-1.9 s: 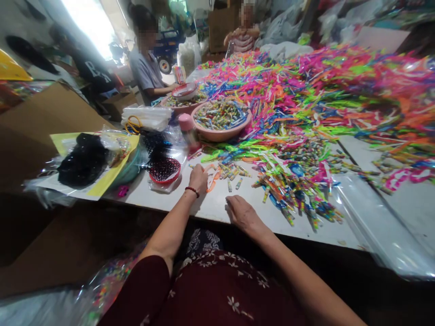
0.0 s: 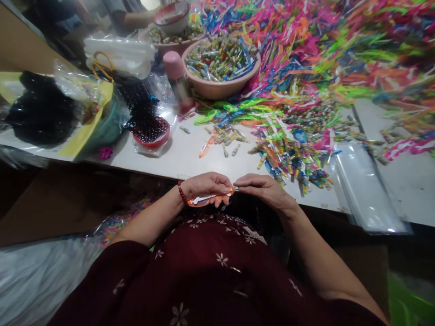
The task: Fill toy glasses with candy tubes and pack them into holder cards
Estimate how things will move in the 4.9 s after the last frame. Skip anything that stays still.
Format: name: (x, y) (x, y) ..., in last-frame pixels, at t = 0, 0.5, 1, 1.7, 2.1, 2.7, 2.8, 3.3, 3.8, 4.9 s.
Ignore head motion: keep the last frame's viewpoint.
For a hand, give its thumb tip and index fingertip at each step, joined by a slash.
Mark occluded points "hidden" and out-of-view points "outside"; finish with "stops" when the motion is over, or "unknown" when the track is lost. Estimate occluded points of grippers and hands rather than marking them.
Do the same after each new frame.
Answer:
orange plastic toy glasses: (208, 198) (207, 203) (232, 203) (277, 134) hidden hidden hidden hidden hidden hidden
orange plastic toy glasses: (207, 145) (207, 145) (207, 145) (207, 145) (207, 139) (205, 186) (204, 186) (205, 192) (210, 192) (287, 127)
small candy tube: (236, 188) (233, 195) (237, 203) (289, 145) hidden hidden hidden hidden hidden hidden
small candy tube: (236, 149) (236, 149) (236, 149) (236, 149) hidden hidden hidden (233, 176) (232, 180) (306, 143)
left hand: (234, 193)/(232, 194) (234, 199)/(229, 200) (235, 204)/(226, 207) (206, 138)/(205, 141) (209, 142)/(204, 142) (224, 167)/(220, 170) (225, 169)/(221, 172) (230, 177)/(228, 181) (232, 183)/(229, 187) (203, 133)/(206, 134)
right hand: (239, 190)/(235, 186) (238, 196)/(232, 193) (237, 205)/(232, 204) (281, 150)/(284, 142) (235, 155)/(229, 155) (241, 164)/(235, 164) (241, 164)/(234, 164) (235, 177)/(231, 169) (235, 180)/(232, 178) (297, 144)/(300, 135)

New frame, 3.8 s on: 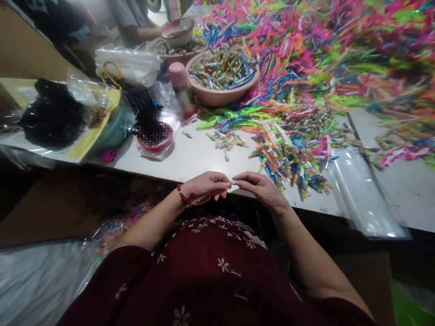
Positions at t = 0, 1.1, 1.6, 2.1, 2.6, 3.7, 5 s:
orange plastic toy glasses: (212, 194) (286, 132) hidden hidden hidden hidden hidden
green plastic toy glasses: hidden hidden (204, 112) (207, 159) (223, 175) (207, 203) hidden
small candy tube: (233, 183) (304, 148) hidden hidden hidden hidden hidden
small candy tube: hidden hidden (226, 156) (228, 169) (241, 168) (232, 190) hidden
left hand: (233, 185)/(230, 190) (205, 138)/(208, 138) (203, 121)/(205, 120) (213, 156)/(212, 155) (226, 172)/(229, 170) (232, 192)/(226, 197) (228, 135)/(223, 130)
right hand: (236, 183)/(233, 181) (295, 149)/(299, 141) (230, 160)/(225, 157) (230, 169)/(231, 161) (242, 169)/(240, 161) (235, 191)/(230, 188) unknown

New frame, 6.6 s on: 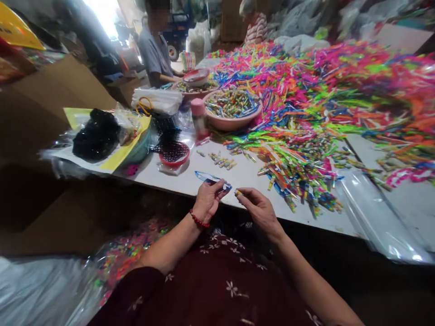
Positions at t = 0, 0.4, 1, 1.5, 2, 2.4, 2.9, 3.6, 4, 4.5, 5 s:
blue plastic toy glasses: (212, 180) (216, 184) (224, 183) (338, 177) hidden hidden hidden hidden hidden hidden hidden
green plastic toy glasses: hidden hidden hidden hidden hidden hidden (228, 157) (229, 173) (230, 175) (231, 176) (335, 153)
small candy tube: (237, 193) (239, 193) (243, 197) (345, 195) hidden hidden hidden hidden hidden hidden hidden
small candy tube: hidden hidden hidden hidden hidden (240, 157) (249, 173) (248, 185) (246, 184) (248, 187) (338, 177)
left hand: (227, 179)/(220, 179) (231, 183)/(225, 183) (240, 186)/(232, 186) (250, 184)/(242, 187) (236, 156)/(238, 157) (237, 144)/(242, 140) (229, 146)/(225, 152) (244, 174)/(235, 172) (244, 176)/(237, 174) (248, 177)/(239, 175) (235, 153)/(236, 153)
right hand: (237, 196)/(236, 191) (239, 197)/(237, 190) (243, 201)/(238, 196) (340, 188)/(340, 186) (259, 164)/(255, 160) (247, 163)/(242, 163) (249, 174)/(246, 171) (248, 186)/(246, 183) (248, 187)/(245, 183) (249, 190)/(245, 187) (325, 170)/(338, 165)

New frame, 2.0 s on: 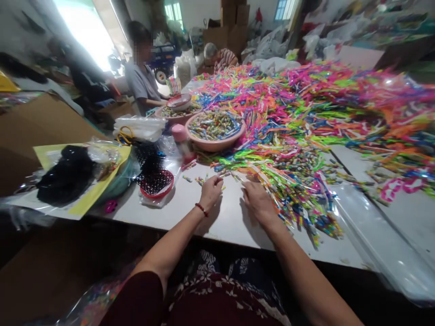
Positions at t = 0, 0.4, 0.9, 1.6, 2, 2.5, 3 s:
green plastic toy glasses: hidden hidden (212, 187) (214, 205) (216, 208) (217, 209) (322, 176)
small candy tube: hidden (228, 181) (237, 203) (236, 218) (234, 218) (236, 221) (330, 203)
left hand: (222, 182)/(225, 183) (224, 167)/(228, 163) (211, 176)/(210, 181) (229, 207)/(222, 203) (231, 209)/(223, 205) (234, 211)/(226, 206) (221, 178)/(222, 179)
right hand: (247, 190)/(243, 184) (236, 187)/(231, 187) (235, 205)/(233, 200) (236, 221)/(234, 215) (236, 222)/(233, 215) (237, 225)/(234, 220) (315, 195)/(328, 189)

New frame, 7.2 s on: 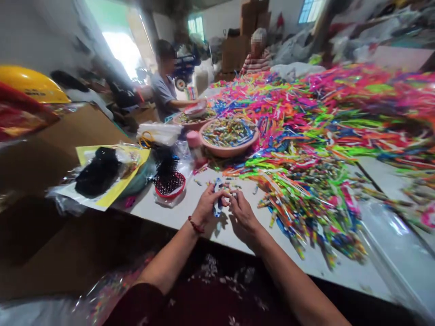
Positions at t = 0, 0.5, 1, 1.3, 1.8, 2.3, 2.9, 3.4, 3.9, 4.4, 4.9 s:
blue plastic toy glasses: (218, 197) (213, 257) (210, 274) (208, 282) (229, 256) hidden hidden hidden hidden hidden hidden
orange plastic toy glasses: hidden hidden hidden hidden hidden (227, 175) (216, 182) (201, 179) (213, 205) (210, 212) (211, 212)
small candy tube: (232, 193) (239, 233) (240, 256) (237, 268) (258, 256) hidden hidden hidden hidden hidden hidden
small candy tube: hidden hidden hidden hidden hidden (237, 201) (238, 201) (235, 205) (231, 219) (231, 224) (232, 225)
left hand: (227, 189)/(224, 187) (231, 240)/(231, 237) (238, 260)/(239, 259) (237, 274)/(235, 273) (239, 241)/(241, 249) (228, 182)/(231, 182) (213, 184)/(214, 186) (209, 186)/(205, 189) (223, 216)/(217, 211) (228, 219)/(225, 213) (230, 214)/(227, 217)
right hand: (231, 194)/(229, 191) (239, 238)/(236, 227) (243, 257)/(237, 251) (241, 267)/(235, 260) (261, 253)/(257, 247) (288, 197)/(289, 191) (246, 199)/(243, 196) (234, 211)/(232, 205) (231, 223)/(230, 217) (232, 227)/(229, 220) (234, 227)/(233, 224)

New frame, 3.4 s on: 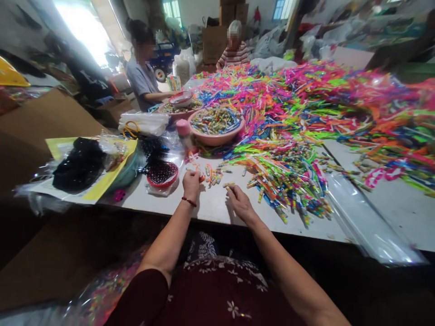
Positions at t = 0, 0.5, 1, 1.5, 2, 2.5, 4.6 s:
orange plastic toy glasses: (194, 166) (209, 187) (207, 194) (208, 194) (209, 193) (234, 190) hidden
orange plastic toy glasses: (209, 174) (209, 174) (209, 174) (209, 174) (209, 174) (209, 174) (224, 186)
small candy tube: (228, 186) (227, 197) (227, 201) (228, 202) (229, 203) (245, 199) hidden
left hand: (202, 171)/(199, 174) (219, 195)/(212, 193) (224, 197)/(221, 193) (225, 192)/(222, 197) (229, 196)/(225, 199) (232, 194)/(229, 193) (239, 188)/(232, 193)
right hand: (228, 191)/(225, 187) (227, 200)/(225, 196) (228, 203)/(225, 199) (230, 203)/(228, 202) (230, 206)/(232, 208) (246, 197)/(245, 199) unknown

